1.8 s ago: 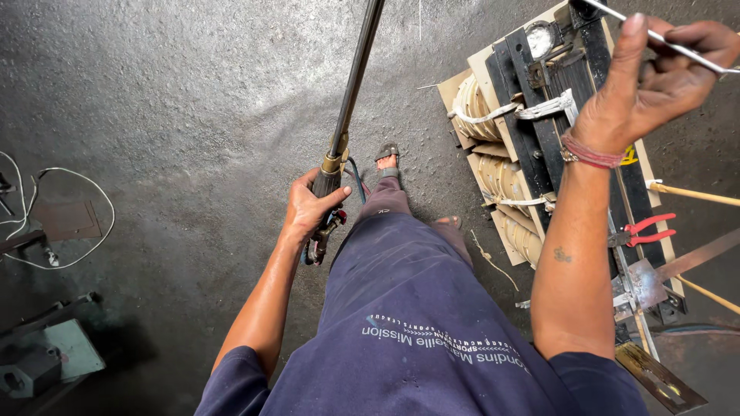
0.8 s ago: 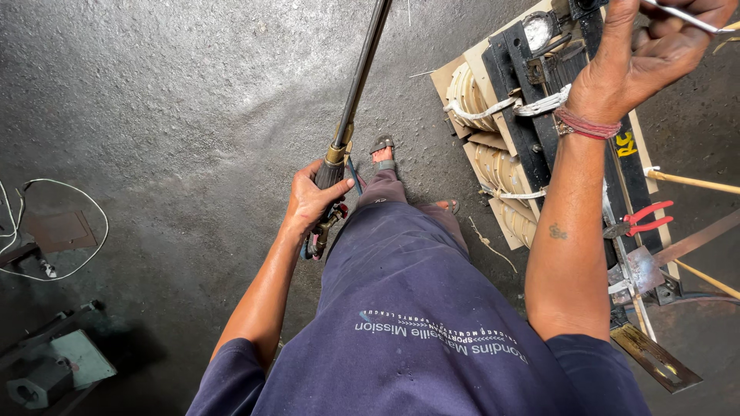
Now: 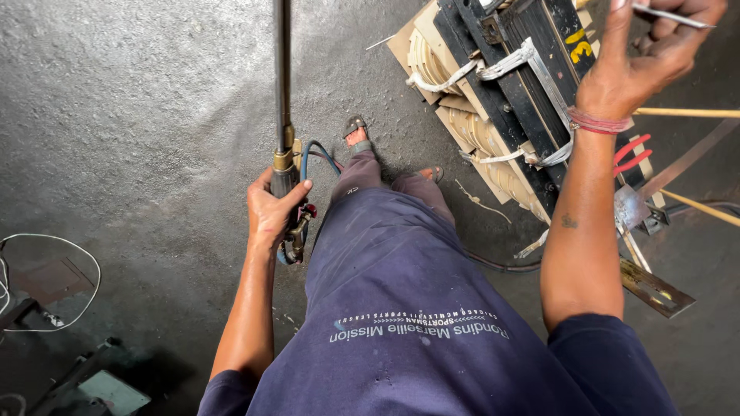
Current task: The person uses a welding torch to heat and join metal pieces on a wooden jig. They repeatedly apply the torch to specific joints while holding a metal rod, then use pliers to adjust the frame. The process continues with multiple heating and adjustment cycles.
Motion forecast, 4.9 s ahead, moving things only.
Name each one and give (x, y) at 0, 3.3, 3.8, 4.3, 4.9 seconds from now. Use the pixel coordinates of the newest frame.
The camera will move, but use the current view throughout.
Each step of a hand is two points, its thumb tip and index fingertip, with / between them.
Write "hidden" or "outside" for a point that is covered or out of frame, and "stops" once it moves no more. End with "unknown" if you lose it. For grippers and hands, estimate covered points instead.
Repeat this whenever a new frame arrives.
brass gas welding torch: (283, 158) (276, 163) (278, 163) (289, 159) (350, 181)
thin metal filler rod: (659, 13) hidden hidden (677, 95) (622, 235)
left hand: (309, 184)/(294, 172) (305, 187)/(292, 177) (306, 188)/(293, 179) (314, 186)/(299, 178) (358, 215)/(342, 198)

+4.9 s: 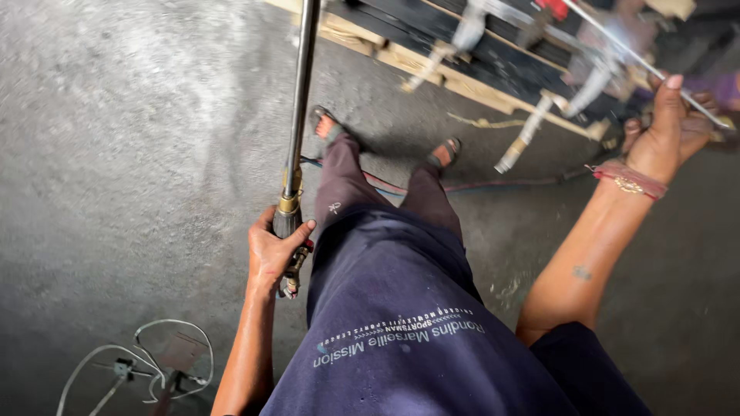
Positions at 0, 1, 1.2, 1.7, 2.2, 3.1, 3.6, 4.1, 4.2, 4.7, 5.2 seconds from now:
brass gas welding torch: (289, 199) (417, 178) (421, 176) (365, 183) (290, 202) (253, 160) (219, 178) (217, 179) (222, 182) (244, 198) (248, 213)
thin metal filler rod: (636, 58) (656, 143) (660, 147) (561, 142) (383, 186) (302, 175) (261, 185) (259, 189) (265, 189) (282, 205) (280, 214)
red-handled pliers: (546, 12) (546, 12) (546, 12) (546, 12) (546, 12) (546, 12) (549, 43) (553, 74) (553, 82) (503, 125) (502, 123)
left hand: (312, 223)/(295, 216) (425, 218)/(398, 202) (427, 217)/(401, 200) (391, 217)/(370, 200) (338, 218)/(314, 210) (311, 185)/(293, 180) (276, 195)/(258, 190) (273, 194)/(256, 189) (279, 196)/(262, 192) (297, 214)/(282, 212) (301, 220)/(286, 218)
right hand: (677, 78)/(692, 87) (659, 145)/(664, 158) (658, 142)/(659, 152) (586, 177)/(586, 189) (385, 203)/(412, 204) (326, 208)/(341, 205) unknown

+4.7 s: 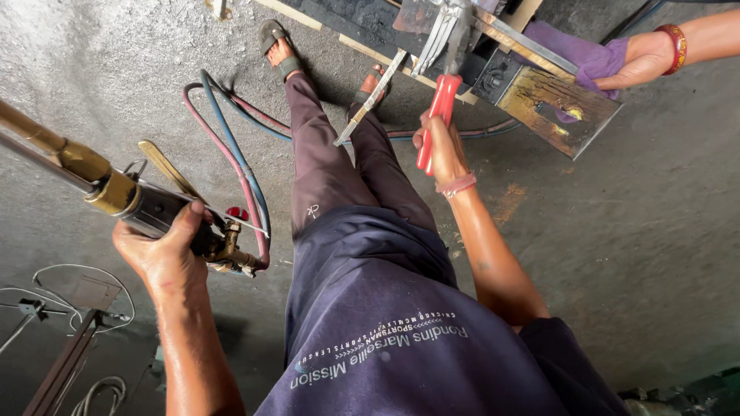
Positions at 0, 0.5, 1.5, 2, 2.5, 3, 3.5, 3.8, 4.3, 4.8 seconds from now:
brass gas welding torch: (112, 192) (126, 208) (112, 207) (135, 205) (150, 193) (190, 199) (236, 194) (263, 188) (294, 184) (291, 178)
thin metal filler rod: (173, 194) (174, 205) (69, 172) (95, 173) (139, 177) (164, 164) (292, 160) (529, 157) (580, 151) (584, 158)
red-handled pliers: (449, 83) (445, 86) outside outside outside outside hidden hidden hidden hidden
left hand: (196, 203)/(175, 203) (204, 210)/(184, 207) (179, 214)/(155, 209) (191, 213)/(167, 201) (196, 212)/(162, 193) (231, 235)/(210, 214) (274, 228)/(242, 198) (294, 223)/(262, 207) (311, 228)/(279, 211) (305, 225)/(276, 207)

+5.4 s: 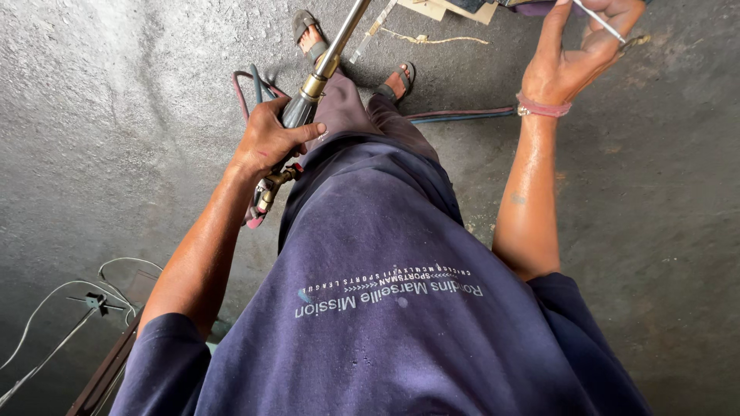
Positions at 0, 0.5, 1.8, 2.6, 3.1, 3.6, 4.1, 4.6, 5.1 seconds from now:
thin metal filler rod: (592, 14) outside outside outside hidden hidden hidden hidden hidden
right hand: outside/(580, 4) outside outside outside outside outside outside outside outside

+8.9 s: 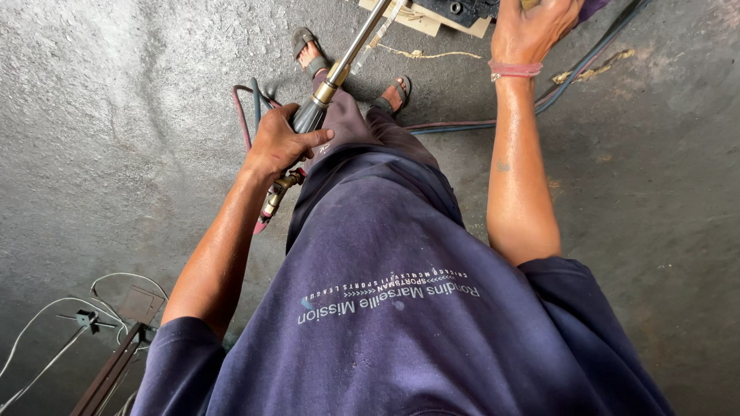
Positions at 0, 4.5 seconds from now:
brass gas welding torch: (325, 90) (311, 99)

